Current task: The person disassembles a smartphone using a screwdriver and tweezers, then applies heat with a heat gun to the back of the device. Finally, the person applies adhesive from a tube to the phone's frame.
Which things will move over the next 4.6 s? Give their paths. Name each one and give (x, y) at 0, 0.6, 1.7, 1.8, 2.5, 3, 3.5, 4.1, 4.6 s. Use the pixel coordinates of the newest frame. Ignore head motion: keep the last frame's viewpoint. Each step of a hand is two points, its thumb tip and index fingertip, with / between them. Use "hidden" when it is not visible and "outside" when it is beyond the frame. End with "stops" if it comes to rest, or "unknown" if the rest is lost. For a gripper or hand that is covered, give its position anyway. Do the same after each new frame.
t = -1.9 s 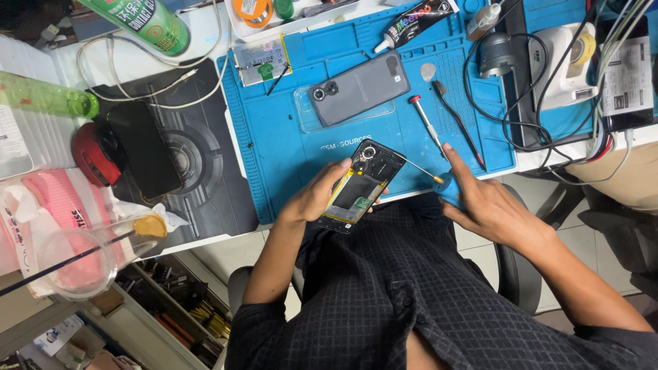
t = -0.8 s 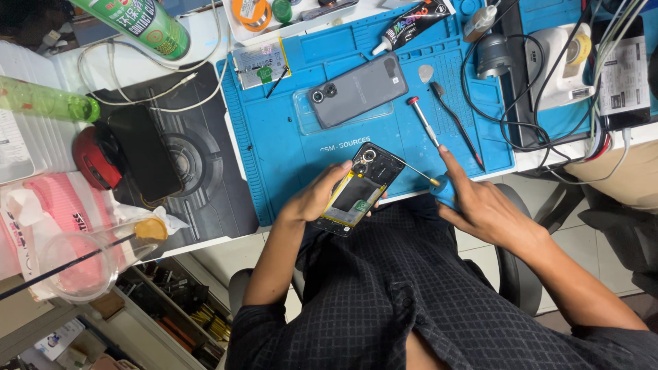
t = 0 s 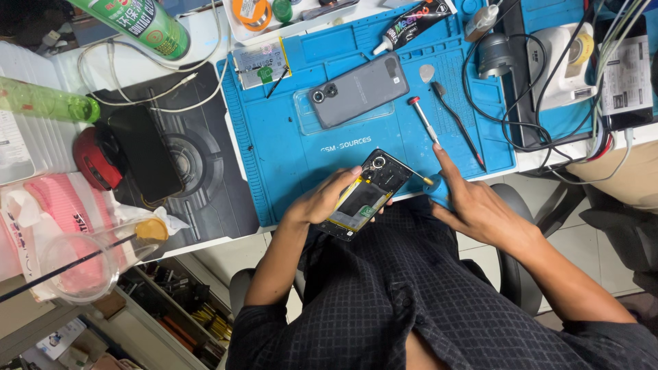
opened smartphone with exposed battery: (364, 195) (362, 191) (355, 197) (352, 197) (332, 188) (334, 182) (339, 181) (334, 177) (336, 176)
blue electric rotary tool with metal rod: (440, 191) (447, 194) (442, 191) (443, 191) (455, 185) (455, 183) (456, 179) (462, 176) (461, 175)
left hand: (358, 166)/(387, 193) (350, 161)/(379, 189) (356, 169)/(380, 197) (356, 167)/(377, 199) (356, 151)/(361, 150) (367, 142)/(355, 184) (375, 138)/(362, 176) (368, 128)/(351, 181) (368, 127)/(355, 181)
right hand: (435, 212)/(442, 146) (442, 215)/(449, 148) (438, 212)/(438, 143) (441, 213)/(440, 142) (455, 204)/(443, 136) (455, 205)/(440, 138) (453, 200)/(437, 132) (458, 196)/(446, 127) (457, 196)/(447, 125)

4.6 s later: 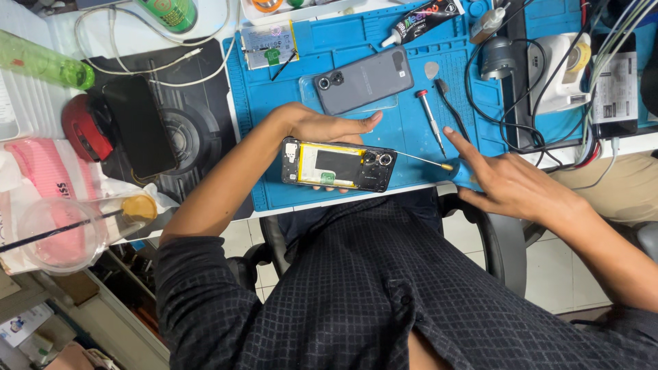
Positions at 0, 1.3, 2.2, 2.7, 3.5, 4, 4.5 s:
left hand: (376, 118)/(356, 173) (380, 127)/(359, 166) (384, 120)/(362, 167) (383, 127)/(362, 170) (387, 127)/(370, 162) (384, 126)/(358, 169) (384, 124)/(359, 172)

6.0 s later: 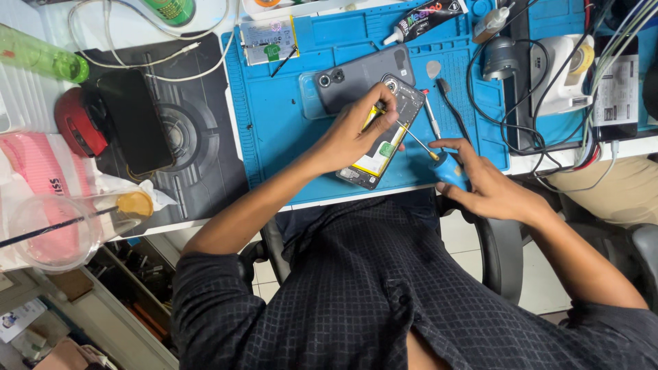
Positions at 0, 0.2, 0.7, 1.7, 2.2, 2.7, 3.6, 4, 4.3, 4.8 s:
opened smartphone with exposed battery: (380, 133) (379, 133) (356, 119) (345, 174) (345, 174) (349, 175) (360, 173) (355, 154) (367, 144) (359, 121)
blue electric rotary tool with metal rod: (449, 172) (447, 175) (477, 190) (482, 176) (477, 173) (473, 171) (459, 156) (455, 134) (454, 131) (442, 142)
left hand: (395, 115)/(389, 115) (397, 115)/(388, 113) (355, 92)/(350, 99) (377, 142)/(364, 143) (377, 143)/(365, 144) (382, 142)/(374, 144) (390, 139)/(385, 141) (379, 113)/(371, 121) (345, 82)/(343, 89) (328, 146)/(324, 146)
right hand: (441, 190)/(435, 145) (438, 193)/(432, 146) (467, 210)/(460, 154) (480, 197)/(460, 144) (474, 196)/(452, 141) (472, 195)/(447, 141) (462, 183)/(429, 133) (422, 164)/(437, 120) (415, 144)/(437, 109) (408, 146)/(433, 122)

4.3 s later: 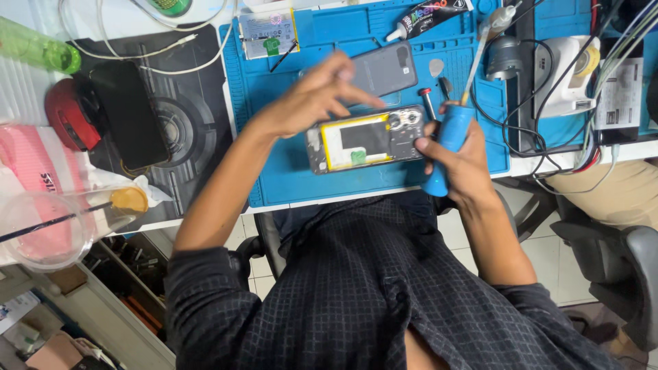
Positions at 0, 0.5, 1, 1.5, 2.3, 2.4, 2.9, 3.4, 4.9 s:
opened smartphone with exposed battery: (366, 140) (358, 115) (329, 79) (308, 66) (314, 75) (314, 74) (319, 78) (317, 78) (331, 88)
blue electric rotary tool with metal rod: (454, 128) (442, 139) (401, 154) (384, 177) (383, 172) (382, 171) (381, 168) (382, 171) (385, 172)
left hand: (345, 75)/(342, 82) (326, 141)/(321, 140) (346, 79)/(346, 53) (340, 74)/(314, 38) (351, 92)/(318, 48) (351, 91)/(319, 49) (353, 95)/(322, 51) (351, 93)/(320, 51) (359, 93)/(338, 64)
right hand: (415, 141)/(438, 106) (408, 143)/(433, 119) (382, 164)/(406, 116) (375, 191)/(389, 138) (372, 185)/(387, 133) (372, 185)/(387, 132) (370, 181)/(386, 129) (371, 185)/(386, 133) (373, 183)/(387, 134)

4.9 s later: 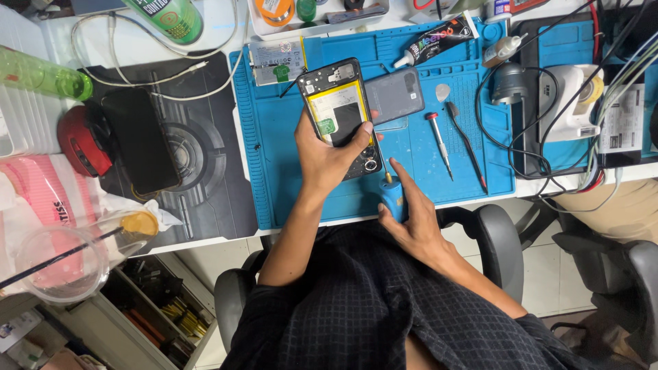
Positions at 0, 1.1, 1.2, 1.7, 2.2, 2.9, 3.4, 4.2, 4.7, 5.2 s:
opened smartphone with exposed battery: (340, 119) (350, 135) (349, 136) (347, 132) (351, 136) (356, 141) (355, 140) (356, 144) (346, 135) (342, 133)
blue electric rotary tool with metal rod: (393, 197) (394, 194) (395, 194) (393, 200) (394, 195) (399, 178) (397, 185) (398, 175) (396, 189) (394, 199)
left hand: (368, 124)/(348, 96) (376, 130)/(360, 105) (374, 130)/(360, 106) (372, 126)/(328, 75) (378, 131)/(338, 90) (384, 136)/(349, 96) (382, 134)/(347, 95) (382, 139)/(350, 99) (372, 122)/(332, 90) (367, 124)/(327, 90)
right hand: (381, 208)/(395, 160) (381, 203)/(398, 156) (381, 205)/(397, 158) (382, 212)/(395, 165) (382, 205)/(396, 158) (385, 189)/(401, 139) (384, 197)/(400, 146) (385, 180)/(400, 131) (385, 203)/(402, 147) (384, 213)/(400, 158)

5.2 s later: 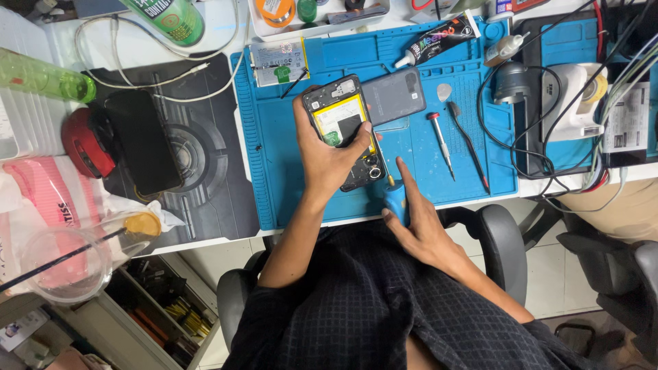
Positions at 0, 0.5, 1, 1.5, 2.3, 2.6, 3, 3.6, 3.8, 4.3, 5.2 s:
opened smartphone with exposed battery: (343, 134) (345, 134) (369, 156) (371, 168) (371, 168) (372, 172) stops
blue electric rotary tool with metal rod: (396, 199) (404, 198) (445, 178) (455, 175) (461, 183) (458, 181) (454, 180) (453, 181) (452, 180) (450, 178) (446, 185)
left hand: (368, 124)/(328, 90) (368, 126)/(332, 92) (390, 142)/(378, 95) (395, 165)/(399, 115) (396, 158)/(393, 118) (397, 165)/(400, 124) (399, 170)/(403, 130) (397, 172)/(393, 128) (398, 169)/(390, 125) (396, 168)/(390, 127) (398, 173)/(395, 128)
right hand: (386, 213)/(402, 158) (392, 209)/(408, 155) (435, 194)/(437, 137) (447, 190)/(449, 134) (454, 199)/(451, 148) (449, 197)/(448, 144) (444, 197)/(446, 138) (448, 199)/(442, 140) (448, 199)/(444, 137) (444, 197)/(443, 135) (441, 204)/(441, 147)

